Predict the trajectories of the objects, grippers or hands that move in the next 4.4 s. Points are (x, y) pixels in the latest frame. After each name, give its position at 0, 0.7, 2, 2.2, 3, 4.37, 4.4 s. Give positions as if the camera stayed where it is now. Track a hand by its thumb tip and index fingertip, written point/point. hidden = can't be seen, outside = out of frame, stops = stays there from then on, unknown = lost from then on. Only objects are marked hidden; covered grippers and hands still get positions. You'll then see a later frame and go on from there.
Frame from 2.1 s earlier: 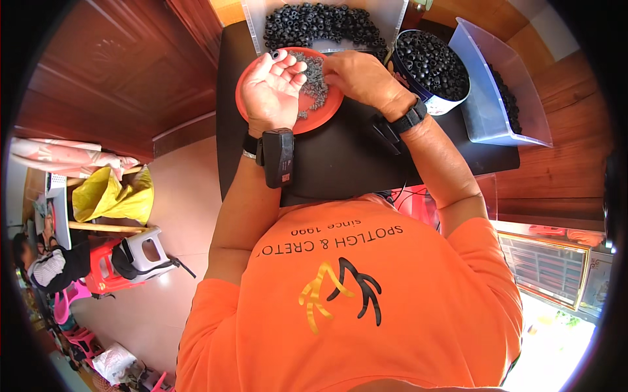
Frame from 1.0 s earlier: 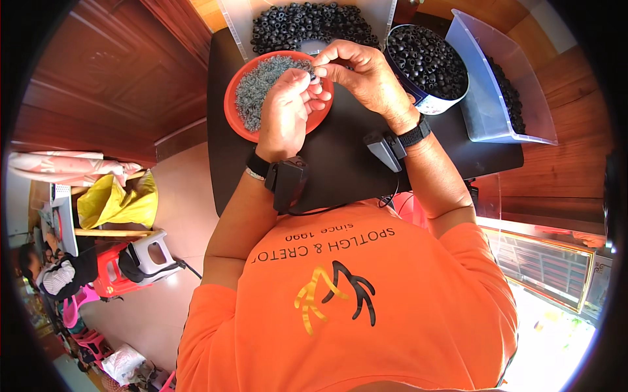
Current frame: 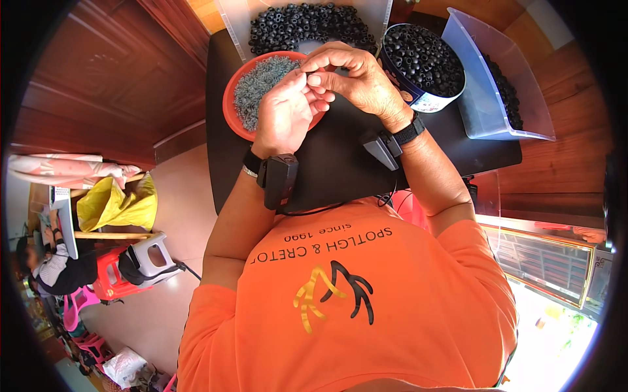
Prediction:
black plastic cap: hidden (333, 73) (333, 73) (333, 73) (333, 73) (318, 56) (318, 57)
left hand: (296, 71)/(318, 73) (283, 65)/(296, 70) (280, 65)/(294, 69) (280, 66)/(295, 70) (282, 69)/(296, 74) (287, 71)/(304, 73) (287, 71)/(304, 73)
right hand: (312, 81)/(303, 71) (351, 56)/(346, 52) (350, 58)/(346, 56) (366, 74)/(363, 73) (340, 61)/(342, 59) (325, 54)/(310, 53) (325, 55)/(309, 53)

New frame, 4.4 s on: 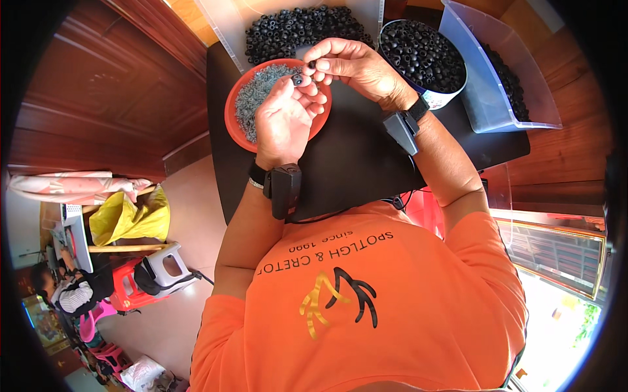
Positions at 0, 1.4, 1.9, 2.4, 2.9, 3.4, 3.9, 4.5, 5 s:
black plastic cap: (312, 65) (295, 82) (294, 83) (293, 87) hidden hidden hidden hidden hidden
black plastic ring: hidden hidden hidden hidden hidden hidden (323, 58) (309, 82) (308, 86)
left hand: (284, 81)/(301, 82) (281, 81)/(297, 75) (281, 80)/(302, 71) (278, 86)/(296, 76) (275, 82)/(290, 80) (273, 82)/(287, 82) (279, 80)/(293, 79) (296, 83)/(311, 80) (296, 84)/(312, 83)
right hand: (320, 62)/(304, 61) (299, 96)/(293, 73) (299, 95)/(294, 74) (299, 95)/(295, 81) (389, 15)/(396, 4) (371, 37)/(366, 29) (335, 60)/(330, 53) (316, 89)/(304, 80) (313, 95)/(305, 78)

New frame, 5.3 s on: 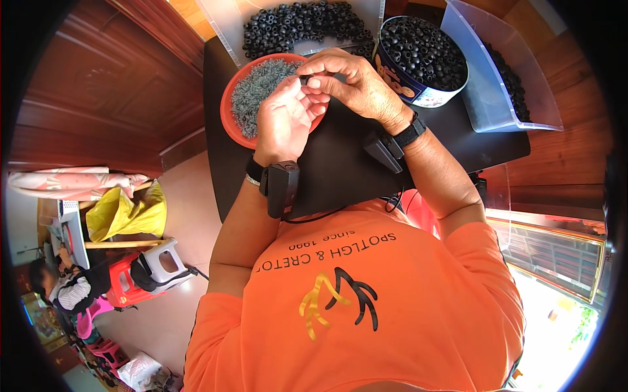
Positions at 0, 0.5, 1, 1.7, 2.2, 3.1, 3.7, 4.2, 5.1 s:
black plastic ring: (304, 79) (303, 80) (299, 79) (304, 79) (251, 66) (222, 97) (232, 98) (269, 94) (296, 100)
small metal spring: hidden hidden hidden hidden hidden hidden hidden (285, 78) (295, 94)
left hand: (292, 78)/(309, 78) (291, 79)/(308, 78) (285, 80)/(305, 78) (291, 78)/(307, 74) (243, 68)/(262, 66) (212, 101)/(231, 96) (222, 103)/(242, 96) (255, 96)/(273, 96) (283, 103)/(297, 103)
right hand: (312, 86)/(302, 75) (310, 89)/(302, 76) (310, 92)/(301, 74) (310, 91)/(305, 73) (311, 73)/(304, 63) (297, 97)/(297, 90) (291, 104)/(289, 97) (293, 80)/(282, 77) (302, 94)/(298, 95)

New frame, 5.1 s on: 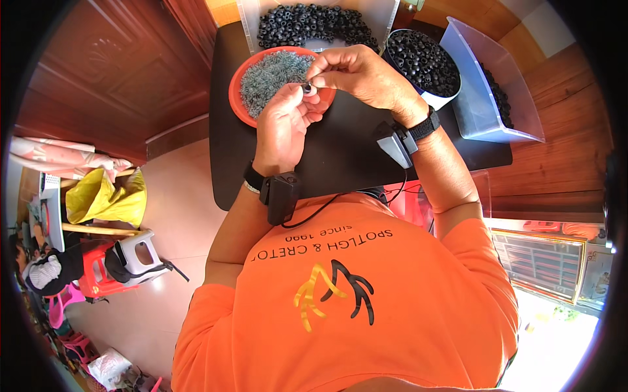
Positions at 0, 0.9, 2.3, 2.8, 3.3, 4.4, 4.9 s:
black plastic ring: (306, 88) (308, 95) (310, 95) (291, 88) (301, 92) (318, 87) (319, 89)
left hand: (294, 89)/(306, 91) (295, 89)/(309, 90) (298, 90)/(319, 88) (280, 90)/(295, 91) (290, 93)/(304, 97) (300, 86)/(321, 89) (303, 87)/(323, 92)
right hand: (315, 82)/(310, 82) (314, 100)/(311, 88) (315, 102)/(314, 91) (317, 65)/(309, 52) (330, 36)/(331, 33) (338, 81)/(332, 70) (341, 89)/(334, 78)

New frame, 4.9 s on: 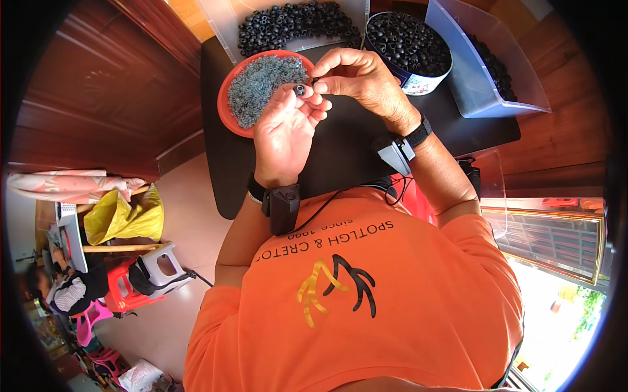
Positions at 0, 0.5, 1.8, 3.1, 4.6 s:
black plastic cap: (315, 81) (315, 88) (306, 90) (303, 86) hidden
left hand: (283, 91)/(303, 93) (284, 91)/(303, 92) (292, 93)/(304, 96) (288, 88)/(304, 78) (289, 94)/(297, 94)
right hand: (321, 86)/(312, 77) (321, 91)/(309, 82) (314, 89)/(308, 84) (309, 100)/(305, 80) (312, 105)/(304, 91)

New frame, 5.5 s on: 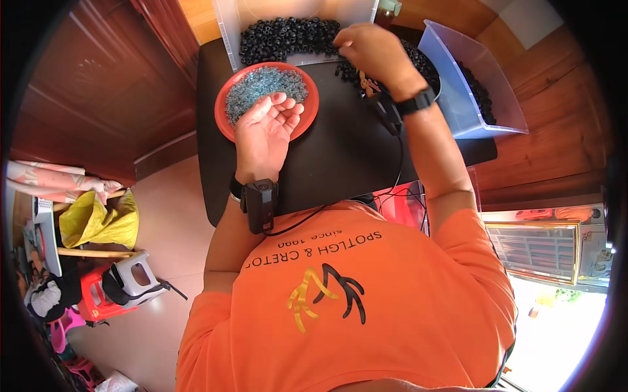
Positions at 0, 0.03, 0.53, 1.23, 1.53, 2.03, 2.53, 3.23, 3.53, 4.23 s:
black plastic ring: hidden hidden hidden (294, 98) (292, 98) (286, 100) (290, 104) (292, 104) (270, 96) (226, 91)
left hand: (266, 97)/(280, 99) (265, 97)/(279, 99) (267, 100)/(280, 101) (282, 99)/(295, 99) (279, 98)/(291, 100) (275, 100)/(288, 100) (280, 102)/(294, 99) (282, 104)/(294, 102) (260, 98)/(275, 99) (217, 94)/(232, 92)
right hand: (345, 46)/(342, 42) (342, 49)/(340, 46) (343, 65)/(344, 66) (300, 109)/(293, 95) (297, 106)/(291, 94) (294, 108)/(286, 91) (297, 112)/(287, 98) (299, 108)/(292, 100) (301, 96)/(293, 87) (283, 107)/(280, 103)

